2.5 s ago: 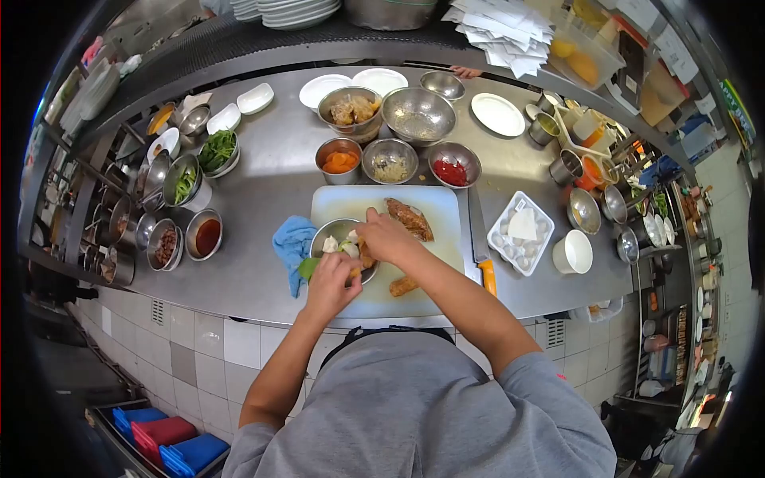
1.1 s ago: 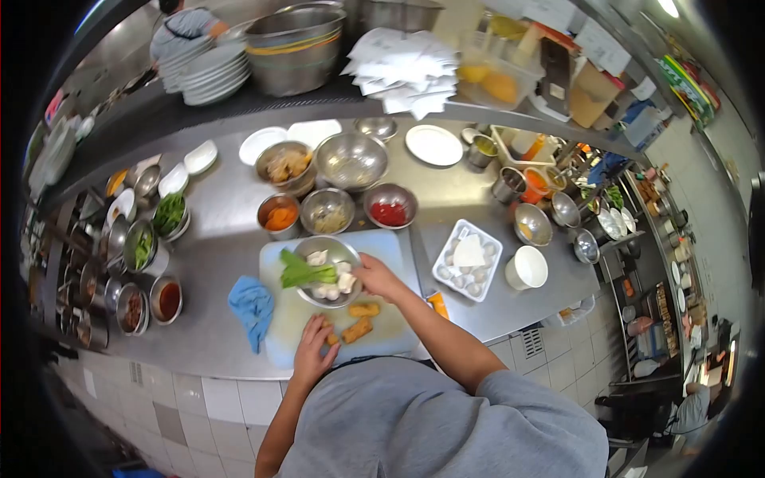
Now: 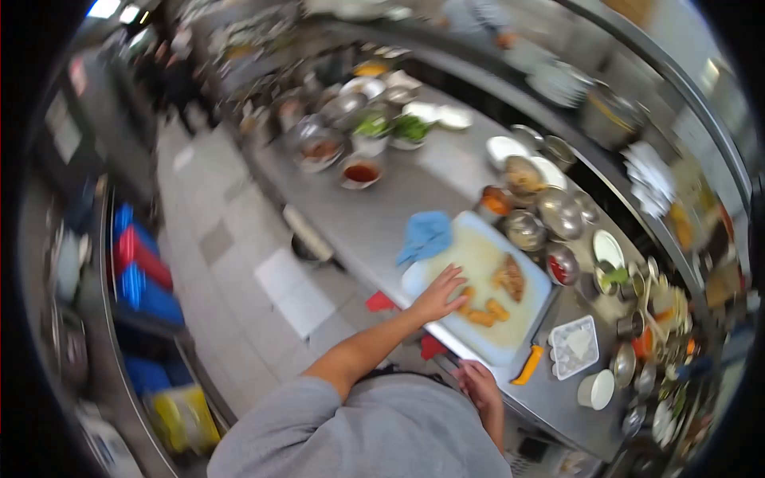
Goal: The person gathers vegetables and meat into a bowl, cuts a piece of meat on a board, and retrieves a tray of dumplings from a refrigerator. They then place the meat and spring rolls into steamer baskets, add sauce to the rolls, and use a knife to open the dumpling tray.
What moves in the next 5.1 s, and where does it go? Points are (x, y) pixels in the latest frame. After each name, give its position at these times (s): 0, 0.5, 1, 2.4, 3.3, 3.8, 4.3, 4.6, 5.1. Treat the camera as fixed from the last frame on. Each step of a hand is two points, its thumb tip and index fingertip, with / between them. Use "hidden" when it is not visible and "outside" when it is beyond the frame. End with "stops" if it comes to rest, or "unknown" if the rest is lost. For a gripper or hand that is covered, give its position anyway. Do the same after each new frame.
large white ceramic bowl: hidden (357, 253) (357, 253) hidden hidden (320, 303) (382, 415) (429, 463) (466, 417)
left hand: (465, 300)/(466, 281) (251, 388)/(253, 392) (256, 395)/(260, 396) (350, 249)/(351, 250) (334, 250)/(337, 248) (309, 300)/(326, 293) (364, 379)/(388, 374) (397, 419)/(421, 410) (424, 406)/(433, 400)
right hand: (467, 365)/(460, 363) (380, 363)/(388, 357) (353, 289)/(363, 295) (380, 268)/(386, 272) (366, 276)/(377, 275) (339, 326)/(350, 334) (405, 429)/(412, 420) (447, 467)/(446, 453) (471, 430)/(475, 420)

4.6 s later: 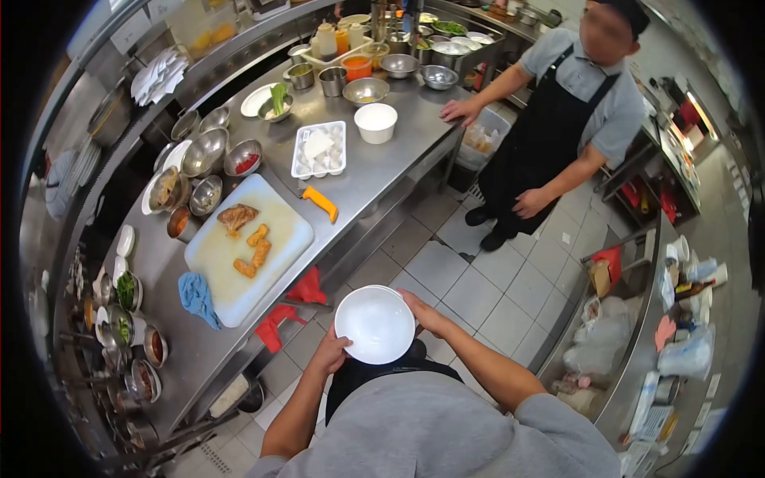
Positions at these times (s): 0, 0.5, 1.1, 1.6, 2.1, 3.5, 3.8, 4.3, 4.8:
large white ceramic bowl: (374, 324) (338, 275) (320, 279) (320, 238) (382, 191) (525, 3) (525, 3) (525, 3) hidden
left hand: (351, 343)/(347, 317) (349, 311)/(349, 300) (344, 332)/(341, 325) (335, 304)/(330, 295) (363, 218)/(361, 200) (356, 195)/(361, 198) (359, 182)/(355, 181) (351, 171)/(336, 158) (367, 172)/(358, 162)
right hand: (405, 295)/(399, 291) (370, 268)/(371, 259) (338, 226)/(334, 220) (357, 244)/(352, 256) (429, 180)/(410, 188) (378, 56)/(374, 59) (353, 112)/(347, 113) (397, 155)/(391, 157) (376, 157)/(370, 159)

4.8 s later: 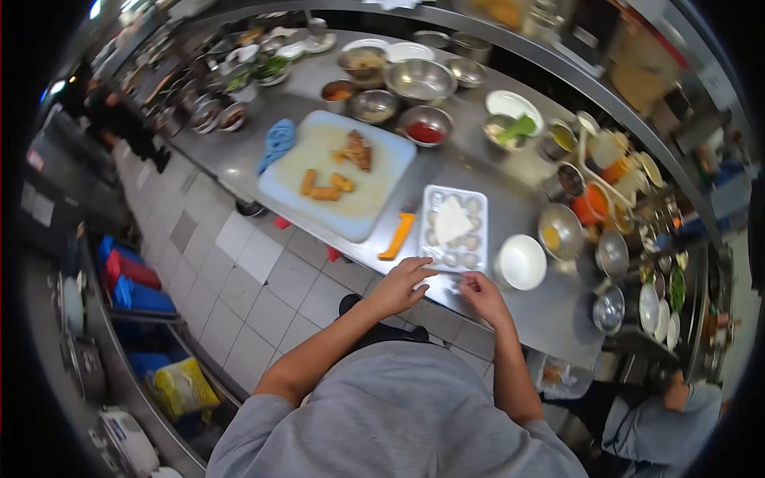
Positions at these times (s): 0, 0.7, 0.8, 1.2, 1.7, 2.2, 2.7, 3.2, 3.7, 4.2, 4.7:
dark bamboo steamer basket: hidden hidden hidden hidden hidden hidden hidden (228, 31) (308, 133) (308, 133) (318, 130)
left hand: (427, 289)/(435, 274) (257, 169)/(255, 157) (248, 140)/(247, 128) (218, 16)/(218, 1) unknown
right hand: (460, 288)/(460, 280) (318, 216)/(326, 192) (310, 211)/(319, 187) (355, 205)/(365, 194) (295, 109)/(303, 97) (263, 129)/(276, 121) (269, 196)/(282, 195) (306, 143)/(319, 136) (300, 156)/(306, 146) (293, 166)/(301, 147) (297, 146)/(300, 137)

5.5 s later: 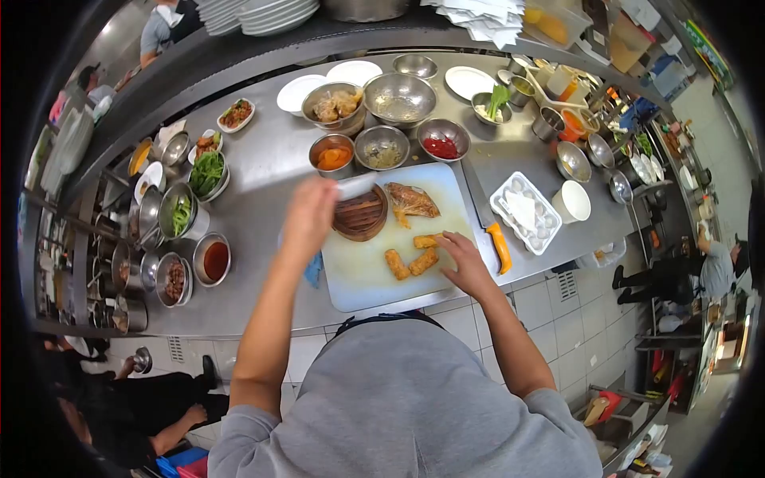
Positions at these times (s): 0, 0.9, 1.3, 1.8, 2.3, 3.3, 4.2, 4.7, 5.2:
golden spring roll: (396, 264) (364, 267) (333, 215) hidden hidden hidden (352, 224) stops
golden spring roll: (423, 262) (377, 262) (341, 203) hidden hidden (364, 218) stops
golden spring roll: (427, 241) (376, 202) (355, 199) hidden hidden (375, 212) stops
small white dish: (353, 188) (362, 215) stops
left hand: (332, 193)/(332, 190) (370, 273)/(366, 258) (337, 218)/(331, 213) (368, 210)/(369, 190) (359, 208)/(365, 188) (364, 213)/(359, 197) unknown
right hand: (442, 271)/(439, 240) (368, 211)/(377, 183) (355, 198)/(360, 188) (365, 200)/(373, 178) (369, 204)/(371, 194) (434, 268)/(438, 246) (390, 225)/(392, 208) (428, 231)/(434, 212) unknown

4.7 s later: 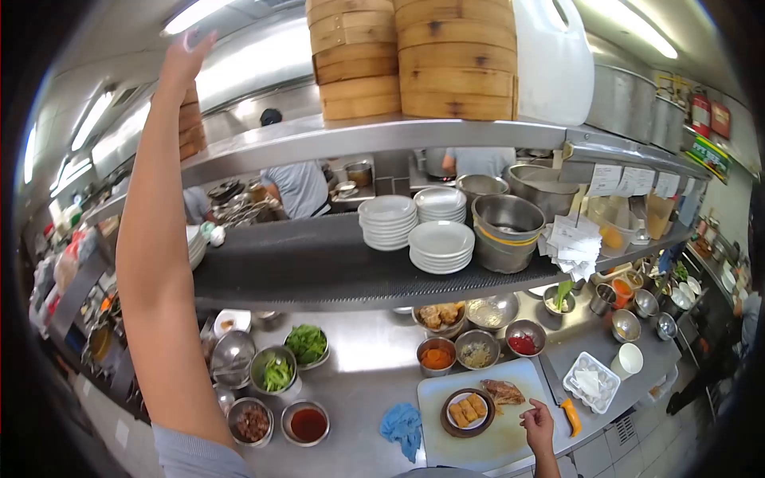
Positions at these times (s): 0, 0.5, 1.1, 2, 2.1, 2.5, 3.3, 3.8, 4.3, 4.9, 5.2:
light bamboo steamer basket: hidden hidden (502, 424) (522, 424) stops
small white dish: hidden hidden hidden (432, 230) (451, 298) (522, 423) stops
knife with orange handle: (563, 398) (563, 398) (563, 398) (563, 398) (563, 398) (562, 401) (561, 406) (577, 435) (563, 424) (573, 430) (587, 423)
clear plastic food bag: (503, 392) (503, 392) (503, 392) (503, 392) (503, 392) (503, 392) (522, 388) (562, 383) stops
brown marinated meat: (503, 392) (503, 392) (503, 392) (503, 392) (503, 392) (503, 392) (522, 388) (562, 383) stops

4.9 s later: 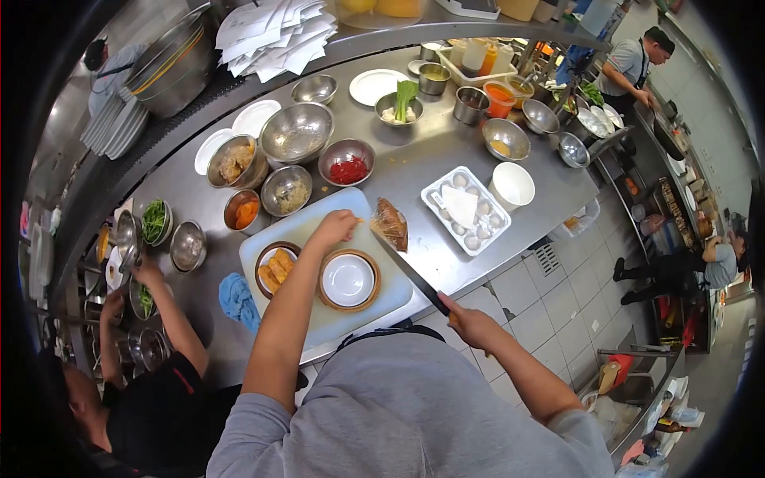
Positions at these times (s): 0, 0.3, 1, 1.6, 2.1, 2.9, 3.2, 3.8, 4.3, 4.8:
knife with orange handle: (424, 287) (450, 274) (416, 209) stops
clear plastic food bag: (390, 223) (391, 223) (391, 222) (373, 232) (340, 276) (333, 289) (339, 284) (347, 277) (304, 256) (298, 264)
brown marinated meat: (392, 223) (392, 223) (391, 222) (373, 232) (340, 277) (334, 295) (340, 291) (344, 294) (335, 291) (335, 291)
left hand: (356, 221)/(354, 229) (363, 204)/(359, 214) (394, 200)/(391, 198) (366, 205)/(371, 201) (327, 269)/(335, 261) (324, 292)/(324, 275) (325, 283)/(330, 273) (326, 284)/(332, 265) (299, 265)/(303, 257) (298, 276)/(296, 261)
right hand: (451, 323)/(443, 294) (461, 307)/(464, 281) (394, 245)/(410, 219) (382, 251)/(385, 218) (346, 261)/(346, 247) (342, 278)/(344, 274) (345, 269)/(346, 270) (356, 257)/(362, 251) (346, 272)/(352, 243) (340, 305)/(346, 268)

